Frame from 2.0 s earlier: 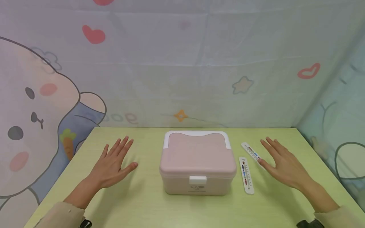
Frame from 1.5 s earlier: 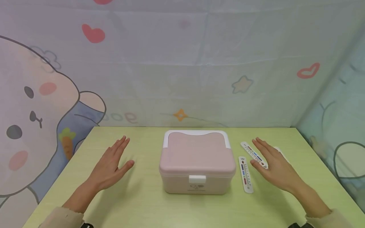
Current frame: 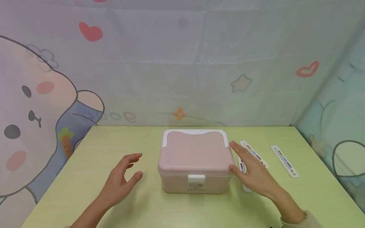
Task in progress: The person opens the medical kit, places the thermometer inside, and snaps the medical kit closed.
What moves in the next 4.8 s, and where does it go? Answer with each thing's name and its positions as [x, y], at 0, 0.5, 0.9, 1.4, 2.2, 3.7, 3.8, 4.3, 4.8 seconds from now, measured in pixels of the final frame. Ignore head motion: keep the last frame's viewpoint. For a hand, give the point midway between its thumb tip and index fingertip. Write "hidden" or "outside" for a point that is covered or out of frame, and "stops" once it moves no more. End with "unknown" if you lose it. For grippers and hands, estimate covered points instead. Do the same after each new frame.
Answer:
left hand: [144, 160] [147, 169] [153, 178] [163, 184] [178, 186] [188, 178] stops

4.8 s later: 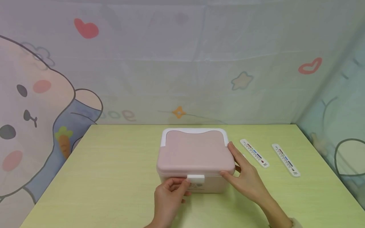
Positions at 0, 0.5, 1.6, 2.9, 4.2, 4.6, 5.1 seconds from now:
left hand: [187, 176] [188, 177] [189, 174] [193, 175] [191, 182] stops

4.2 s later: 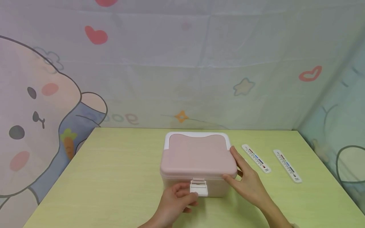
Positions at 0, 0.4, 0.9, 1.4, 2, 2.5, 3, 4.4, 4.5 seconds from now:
left hand: [194, 185] [194, 186] [194, 186] [194, 186] [184, 187] [174, 185] [163, 169] [167, 158] [168, 158]

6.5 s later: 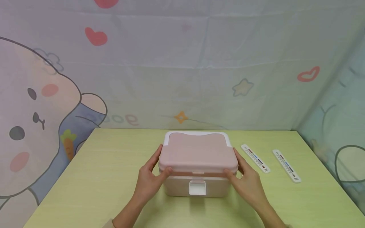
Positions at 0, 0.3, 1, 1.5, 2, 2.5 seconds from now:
left hand: [167, 154] [167, 152] [166, 148] [166, 145] [163, 138] [162, 132]
right hand: [224, 155] [225, 153] [227, 149] [230, 146] [231, 140] [230, 134]

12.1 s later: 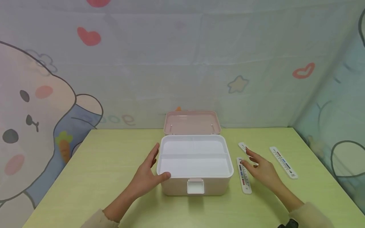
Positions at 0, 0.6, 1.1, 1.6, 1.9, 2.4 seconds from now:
right hand: [239, 152] [238, 163] [238, 168] stops

